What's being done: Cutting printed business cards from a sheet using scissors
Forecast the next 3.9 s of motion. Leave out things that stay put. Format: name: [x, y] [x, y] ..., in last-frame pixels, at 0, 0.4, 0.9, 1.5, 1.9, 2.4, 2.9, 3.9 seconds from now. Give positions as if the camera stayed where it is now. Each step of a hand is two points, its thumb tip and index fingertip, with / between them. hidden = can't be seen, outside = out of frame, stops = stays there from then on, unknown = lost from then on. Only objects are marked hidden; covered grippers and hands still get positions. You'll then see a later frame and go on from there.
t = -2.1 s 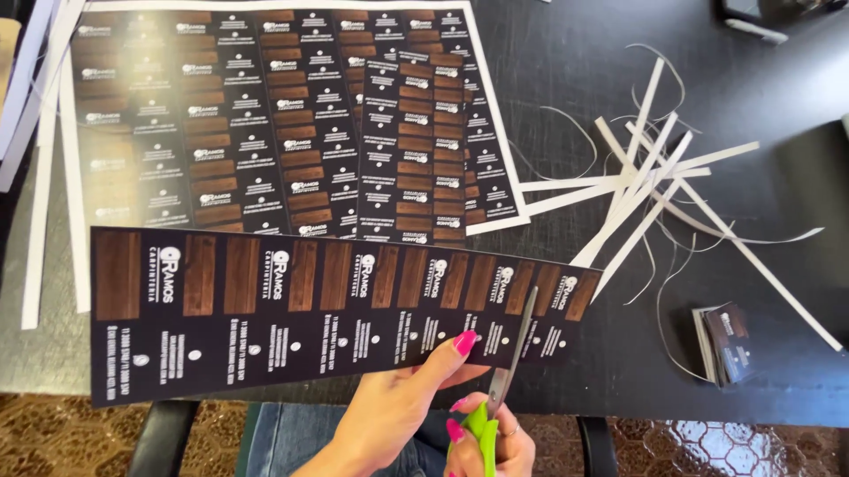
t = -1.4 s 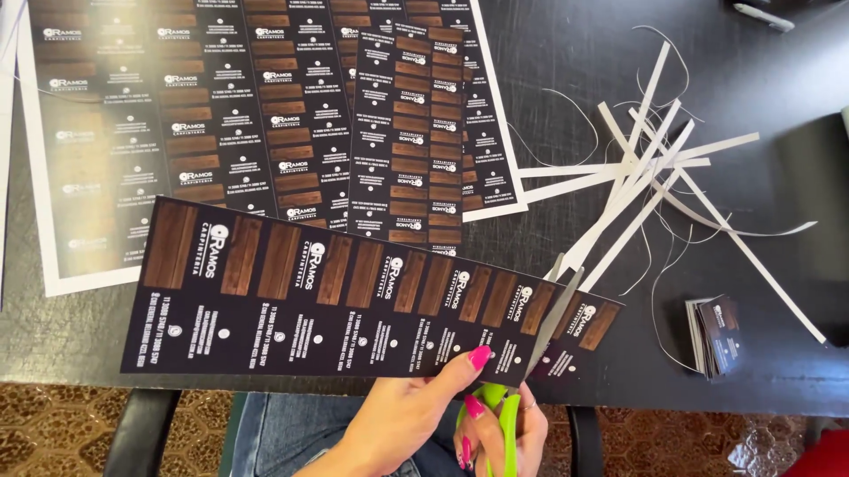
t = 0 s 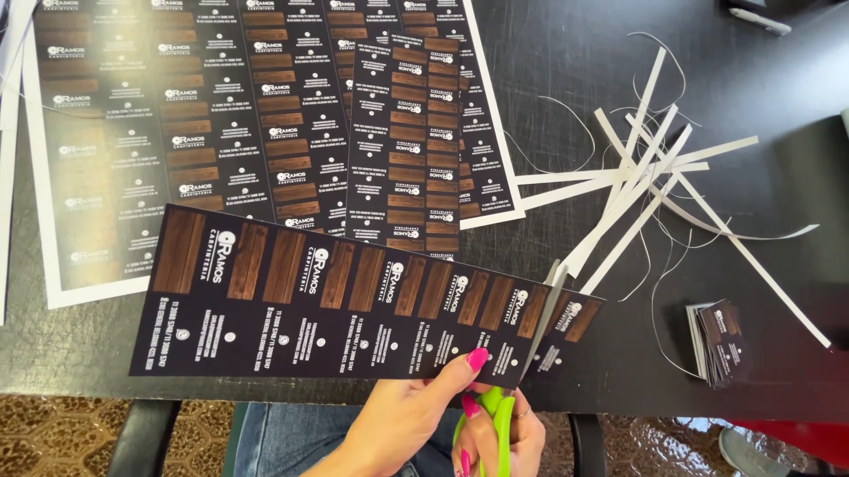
green-handled scissors: [515, 382] [552, 354] [475, 393] [475, 379] [475, 380] [478, 383] [476, 382] [509, 380]
strip of dark printed business cards: [361, 302] [338, 308] [356, 295] [358, 300] [360, 296] [367, 298] [365, 299] [398, 310]
left hand: [480, 357]/[493, 373] [465, 357]/[466, 336] [434, 321]/[420, 339] [444, 326]/[455, 333] [440, 327]/[452, 323] [442, 332]/[454, 323] [441, 336]/[452, 326] [473, 358]/[474, 349]
right hand: [468, 398]/[464, 385] [482, 362]/[522, 335] [488, 391]/[447, 388] [433, 426]/[442, 379] [437, 420]/[442, 384] [437, 415]/[442, 397] [432, 410]/[438, 402] [459, 401]/[470, 401]

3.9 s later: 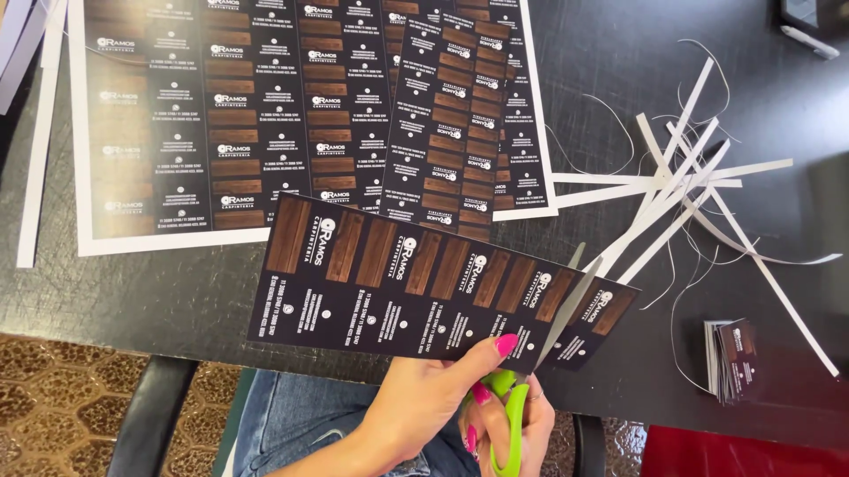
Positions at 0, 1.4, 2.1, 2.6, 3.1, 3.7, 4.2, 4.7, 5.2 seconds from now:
green-handled scissors: [528, 371] [564, 361] [490, 373] [493, 371] [495, 374] [495, 375] [521, 375] [520, 371] [504, 364]
strip of dark printed business cards: [431, 289] [390, 286] [435, 278] [443, 279] [445, 278] [449, 280] [469, 298] [467, 297] [455, 288]
left hand: [505, 343]/[503, 335] [480, 321]/[469, 309] [480, 315]/[465, 323] [487, 317]/[470, 311] [493, 321]/[476, 320] [494, 322]/[475, 311] [513, 345]/[484, 346] [513, 344]/[489, 358] [505, 331]/[482, 327]
right hand: [475, 386]/[486, 387] [505, 392]/[477, 364] [446, 415]/[456, 372] [447, 409]/[458, 370] [450, 402]/[457, 382] [445, 399]/[453, 388] [473, 393]/[491, 405] [470, 394]/[482, 404] [462, 380]/[465, 374]

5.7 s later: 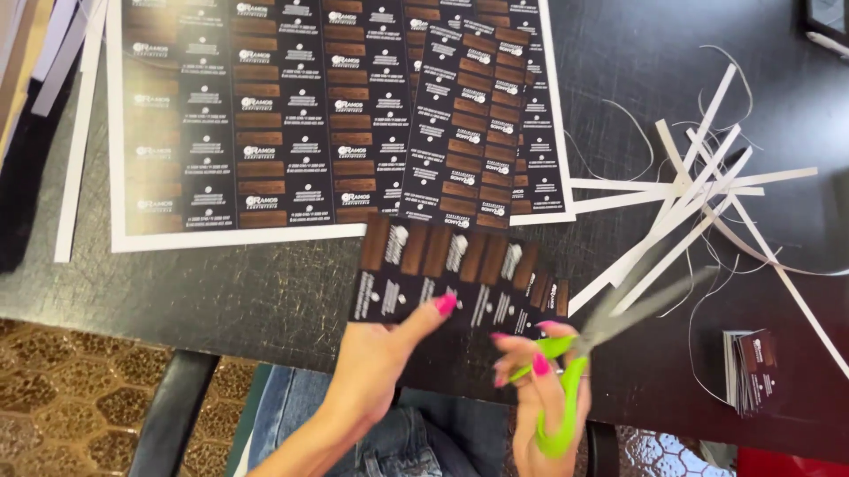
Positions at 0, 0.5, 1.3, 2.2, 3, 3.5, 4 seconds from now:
green-handled scissors: [578, 347] [495, 365] [498, 366] [498, 366] [519, 365] [516, 367] [601, 336]
strip of dark printed business cards: [442, 276] [476, 272] [482, 273] [486, 277] [500, 295] [503, 295] [491, 295]
left hand: [451, 304]/[444, 287] [481, 301]/[478, 316] [483, 306]/[475, 295] [488, 309]/[481, 294] [505, 331]/[477, 352] [506, 331]/[485, 345] [491, 333]/[491, 318]
right hand: [537, 358]/[544, 335] [452, 408]/[459, 363] [452, 399]/[462, 365] [452, 394]/[461, 380] [472, 387]/[479, 370] [471, 383]/[479, 369] [532, 337]/[570, 323]

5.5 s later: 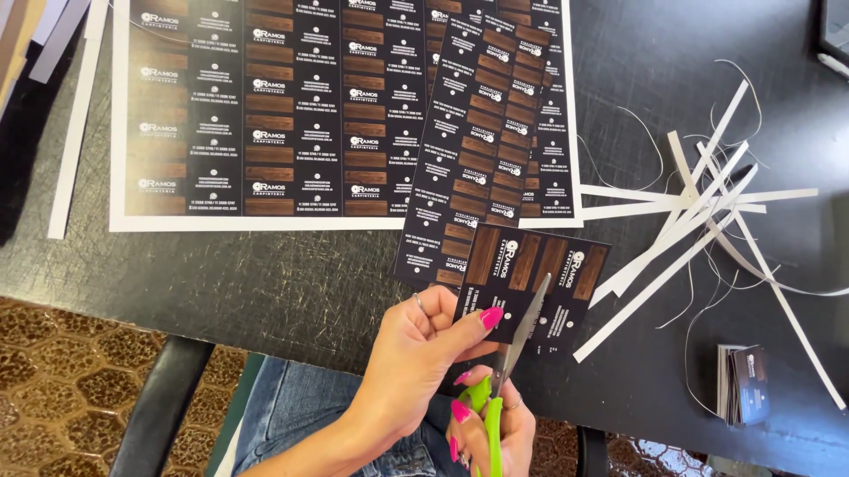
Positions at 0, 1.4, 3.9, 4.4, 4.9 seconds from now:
green-handled scissors: [500, 372] [522, 373] hidden [539, 237] [598, 197]
strip of dark printed business cards: [529, 286] [548, 317] hidden hidden hidden
strip of dark printed business cards: [459, 151] [459, 151] [521, 199] [507, 190] [516, 260]
left hand: [491, 314]/[440, 337] [507, 345]/[471, 357] [507, 295]/[481, 203] [472, 292]/[450, 244] [479, 285]/[495, 284]
right hand: [455, 400]/[462, 384] [473, 394]/[477, 377] unknown

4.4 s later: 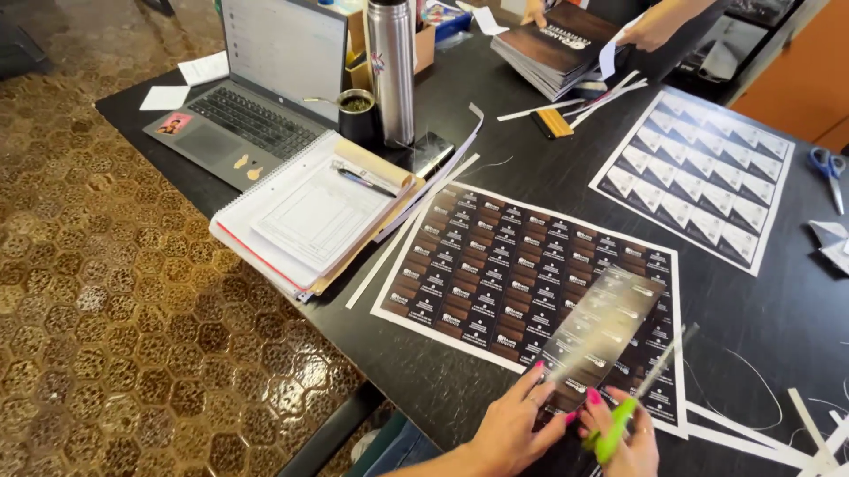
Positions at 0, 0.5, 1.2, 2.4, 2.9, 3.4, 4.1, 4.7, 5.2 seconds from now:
green-handled scissors: [629, 408] [671, 378] outside outside outside outside outside outside outside
strip of dark printed business cards: [594, 339] [589, 368] [587, 339] [567, 373] [569, 368] [566, 370] [567, 375] [580, 389] [574, 392]
left hand: [564, 420]/[554, 382] [569, 405]/[581, 413] [638, 395]/[626, 392] [641, 452]/[642, 463] [638, 452]/[639, 457] [640, 458]/[646, 469] [641, 465]/[643, 472] outside outside
right hand: [590, 396]/[609, 392] [642, 418]/[651, 385] outside outside outside outside outside outside outside

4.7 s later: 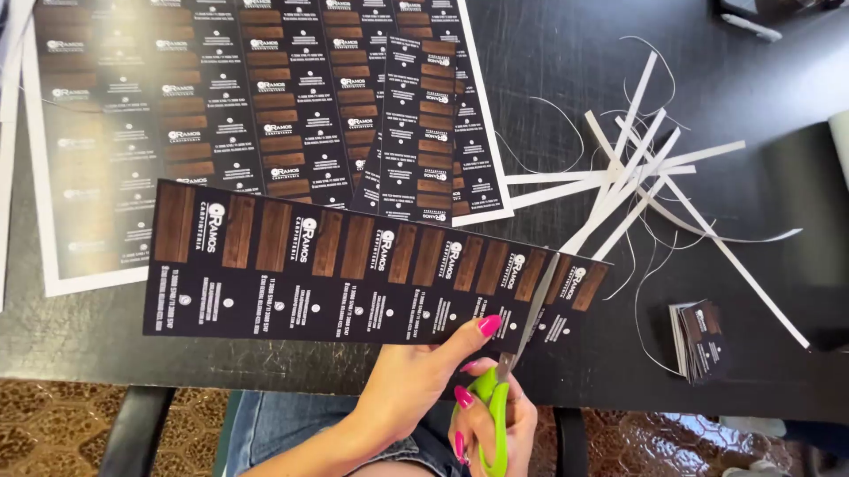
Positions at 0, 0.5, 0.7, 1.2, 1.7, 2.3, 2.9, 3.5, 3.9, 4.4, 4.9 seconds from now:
green-handled scissors: [505, 368] [506, 367] [505, 365] [502, 361] [557, 350] [482, 366] [483, 360] [486, 358] [486, 359] [486, 360] [504, 359]
strip of dark printed business cards: [371, 272] [372, 274] [371, 272] [371, 268] [359, 283] [383, 260] [391, 258] [392, 258] [393, 261] [393, 261] [406, 280]
left hand: [494, 324]/[449, 361] [490, 325]/[476, 342] [489, 321]/[481, 330] [488, 319]/[460, 351] [477, 315]/[453, 314] [458, 295]/[462, 310] [466, 301]/[469, 337] [472, 304]/[458, 335] [470, 306]/[475, 326] [465, 307]/[469, 312] [480, 328]/[475, 347]
right hand: [460, 387]/[465, 370] [461, 383]/[467, 369] [460, 380]/[468, 369] [460, 380]/[464, 371] [494, 365]/[497, 344] [440, 407]/[445, 358] [443, 395]/[451, 358] [444, 387]/[448, 363] [442, 385]/[447, 371] [440, 384]/[448, 376] [458, 383]/[461, 361]

